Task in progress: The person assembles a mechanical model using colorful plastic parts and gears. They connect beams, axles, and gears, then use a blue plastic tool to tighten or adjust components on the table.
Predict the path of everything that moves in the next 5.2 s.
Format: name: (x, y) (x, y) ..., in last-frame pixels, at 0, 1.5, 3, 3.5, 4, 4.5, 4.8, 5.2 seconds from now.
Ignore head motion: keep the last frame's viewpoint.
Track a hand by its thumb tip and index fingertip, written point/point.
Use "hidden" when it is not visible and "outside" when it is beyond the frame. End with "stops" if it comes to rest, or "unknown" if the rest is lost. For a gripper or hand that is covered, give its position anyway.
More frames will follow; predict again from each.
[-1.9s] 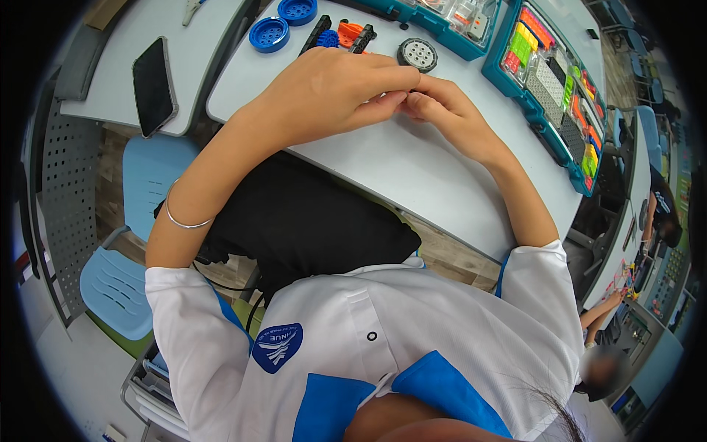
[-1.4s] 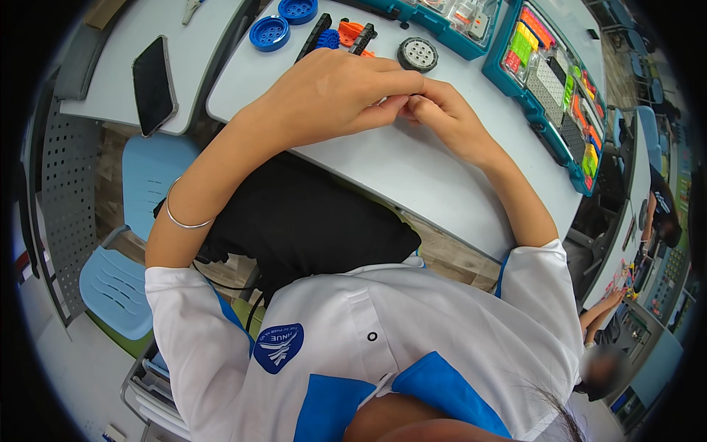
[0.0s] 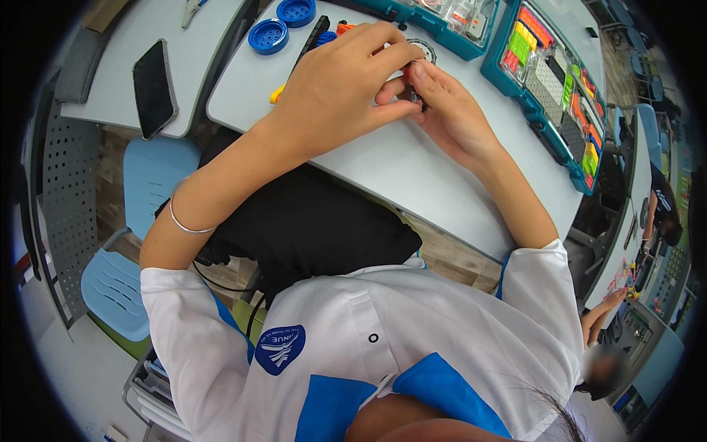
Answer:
black, orange and blue gear model: (324, 38) (324, 38) (324, 38) (324, 38) (324, 38) (320, 88) (317, 81) (311, 86)
thin metal axle: hidden hidden (449, 47) (410, 87) (398, 82) stops
small red gear: (407, 72) (422, 101) (392, 65) (382, 71) (379, 71) (382, 67) (382, 67) hidden
small gray spacer ring: hidden (416, 113) hidden (396, 108) stops
small gray spacer ring: hidden (418, 106) (390, 71) (387, 77) (383, 85) (379, 94) stops
left hand: (407, 101)/(418, 54) (411, 122)/(433, 94) (387, 76)/(400, 55) (377, 79)/(392, 57) (374, 73)/(379, 59) (346, 33)/(342, 20) (329, 49)/(313, 24) (309, 47)/(287, 39)
right hand: (415, 62)/(378, 70) (434, 72)/(418, 77) (462, 36)/(455, 35) (409, 76)/(420, 69) (404, 82)/(408, 73) (420, 88)/(399, 59) (404, 88)/(394, 64) (373, 115)/(376, 66)

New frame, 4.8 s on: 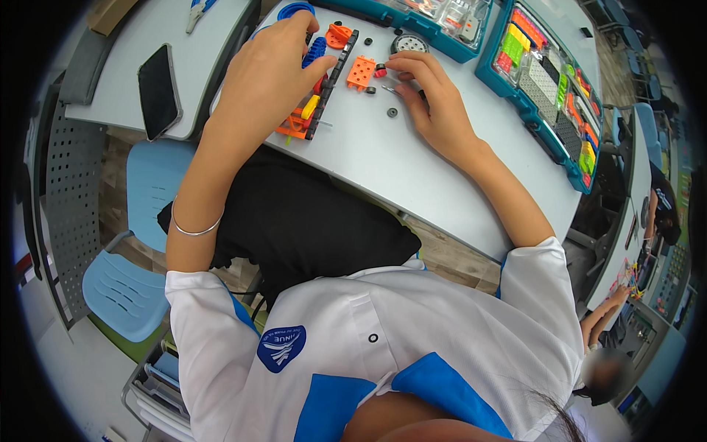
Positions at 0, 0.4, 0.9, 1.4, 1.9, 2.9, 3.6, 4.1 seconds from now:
black, orange and blue gear model: (317, 86) (313, 91) (316, 84) (368, 65) (367, 65) (366, 67) (366, 62) (382, 70)
small lime green pin: (290, 138) (293, 141) (308, 138) (353, 120) (344, 116) (337, 114) (336, 105) (349, 122)
left hand: (328, 56)/(313, 31) (309, 54)/(288, 46) (306, 55)/(290, 64) (350, 47)/(344, 41) (357, 40)/(353, 36) (346, 18)/(350, 34) (349, 15)/(349, 26) (367, 23)/(374, 64)
right hand: (401, 92)/(390, 69) (371, 120)/(374, 71) (364, 67)/(375, 39) (388, 56)/(380, 71) (391, 58)/(383, 68) (363, 109)/(352, 94) (363, 98)/(353, 87) (362, 107)/(376, 127)

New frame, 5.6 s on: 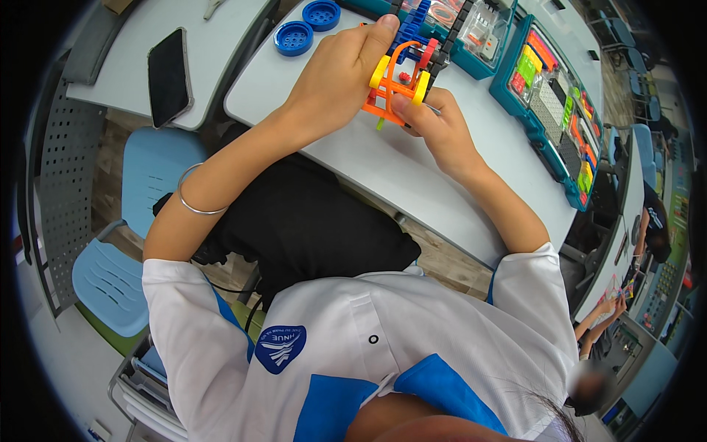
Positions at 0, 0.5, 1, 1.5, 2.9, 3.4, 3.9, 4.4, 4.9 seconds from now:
black, orange and blue gear model: (407, 66) (407, 67) (387, 73) (383, 92) (408, 49) (399, 80) (410, 63) (422, 65) (405, 78)
small lime green pin: (380, 124) (383, 126) (350, 120) (329, 123) hidden hidden (453, 53) (458, 57) (456, 68)
left hand: (394, 20)/(381, 70) (396, 19)/(383, 71) (384, 29)/(374, 58) (387, 41)/(383, 57) (386, 34)/(398, 29) (402, 37)/(396, 58) (416, 72)/(409, 37) (429, 79)/(416, 42) (415, 71)/(413, 37)
right hand: (388, 100)/(378, 111) (397, 103)/(382, 113) (435, 87)/(453, 90) (420, 101)/(430, 89) (458, 65)/(447, 116) (438, 69)/(427, 50) (442, 77)/(420, 62) (440, 71)/(424, 61) (435, 81)/(428, 65)

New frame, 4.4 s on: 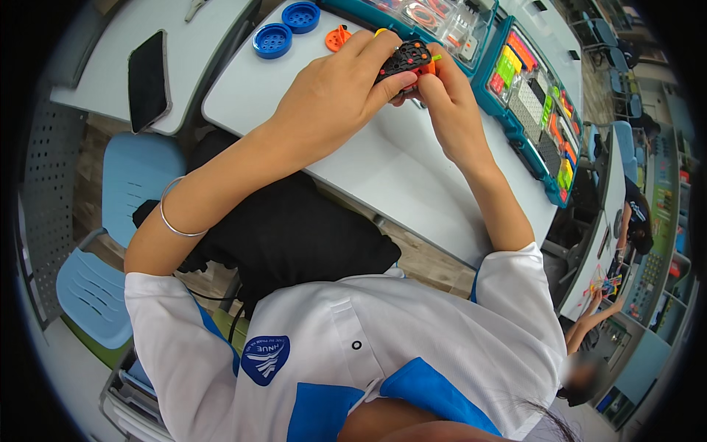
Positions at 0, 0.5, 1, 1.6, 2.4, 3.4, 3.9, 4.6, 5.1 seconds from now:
black, orange and blue gear model: (400, 66) (383, 79) (383, 114) (327, 78) (277, 63) (312, 104) (319, 104) (303, 134) (303, 135)
blue-handled gray plastic pliers: (194, 9) (194, 9) (194, 9) (194, 9) (194, 9) (194, 9) outside (447, 101) (446, 97)
small lime green pin: (436, 57) (434, 69) (427, 67) hidden hidden hidden (395, 60) (376, 98) (376, 97)
left hand: (406, 80)/(395, 43) (393, 72)/(391, 39) (400, 72)/(392, 66) (336, 7)/(367, 20) outside/(322, 7) (364, 43)/(381, 95) (354, 50)/(372, 90) (356, 75)/(345, 115) (360, 81)/(367, 119)
right hand: (418, 72)/(402, 63) (413, 82)/(406, 66) (404, 90)/(415, 63) (441, 61)/(435, 47) (498, 70)/(510, 60) outside outside (457, 117)/(450, 64) (466, 114)/(451, 55)

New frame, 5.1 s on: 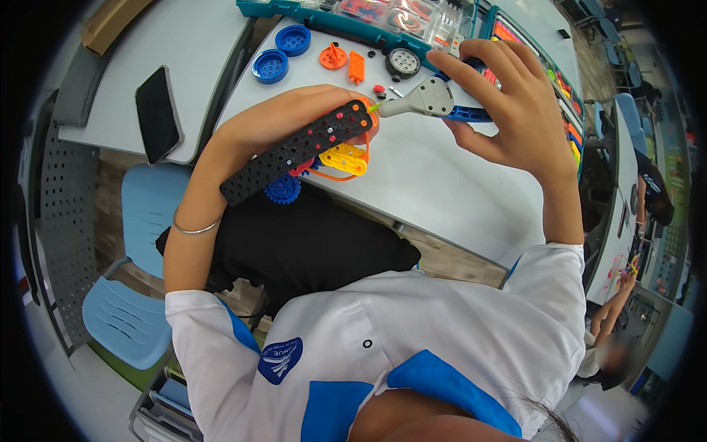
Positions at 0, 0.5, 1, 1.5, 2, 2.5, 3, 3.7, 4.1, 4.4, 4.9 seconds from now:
black, orange and blue gear model: (309, 152) (306, 152) (307, 151) (313, 162) (289, 150) (298, 147) (303, 153) (305, 150) (304, 151) (304, 150) (332, 140)
blue-handled gray plastic pliers: (436, 99) (441, 90) (443, 92) (428, 114) (479, 102) (443, 108) (454, 110) (468, 113) (465, 112) (465, 112) (450, 108)
small lime green pin: (372, 108) (377, 107) (377, 106) (417, 94) (447, 86) (416, 98) (424, 97) (435, 97) (431, 96) (425, 93) (411, 88)
left hand: (354, 96)/(367, 130) (348, 102)/(358, 128) (347, 98)/(360, 125) (347, 126)/(364, 122) (313, 122)/(312, 122) (313, 122)/(325, 110) (324, 104)/(323, 116) (326, 103)/(327, 116) (327, 104)/(327, 119) (325, 101)/(325, 114) (391, 70)/(394, 95)
right hand: (461, 112)/(435, 58) (472, 106)/(443, 54) (476, 111)/(443, 57) (421, 128)/(422, 87) (457, 120)/(469, 104) (437, 120)/(431, 95) (453, 116)/(431, 95) (467, 115)/(438, 91) (459, 113)/(438, 91) (458, 113)/(439, 90) (430, 109)/(424, 86)

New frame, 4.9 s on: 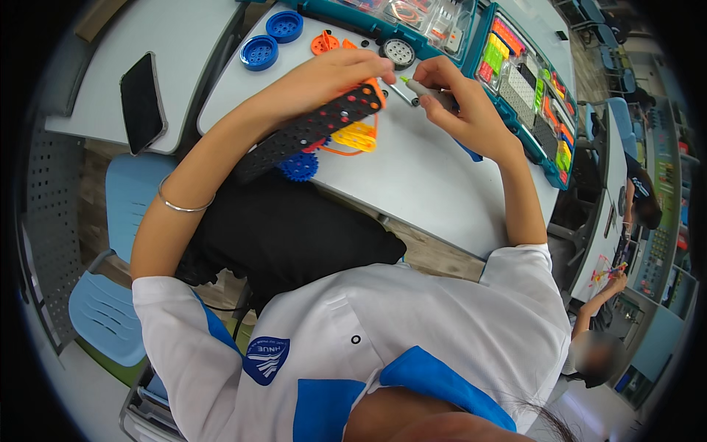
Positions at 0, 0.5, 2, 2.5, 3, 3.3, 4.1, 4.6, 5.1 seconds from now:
black, orange and blue gear model: (320, 130) (339, 135) (374, 124) (377, 125) (382, 125) (383, 121) (391, 83) (389, 88) (388, 96)
blue-handled gray plastic pliers: (444, 102) (456, 100) stops
left hand: (386, 60)/(387, 86) (396, 78)/(378, 91) unknown
right hand: (423, 102)/(418, 79) (437, 105)/(433, 85) (401, 96)/(377, 90) (400, 99)/(380, 88) (404, 100)/(387, 90) (405, 99)/(382, 88) (403, 102)/(392, 76) (411, 88)/(400, 96) (412, 92)/(406, 93)

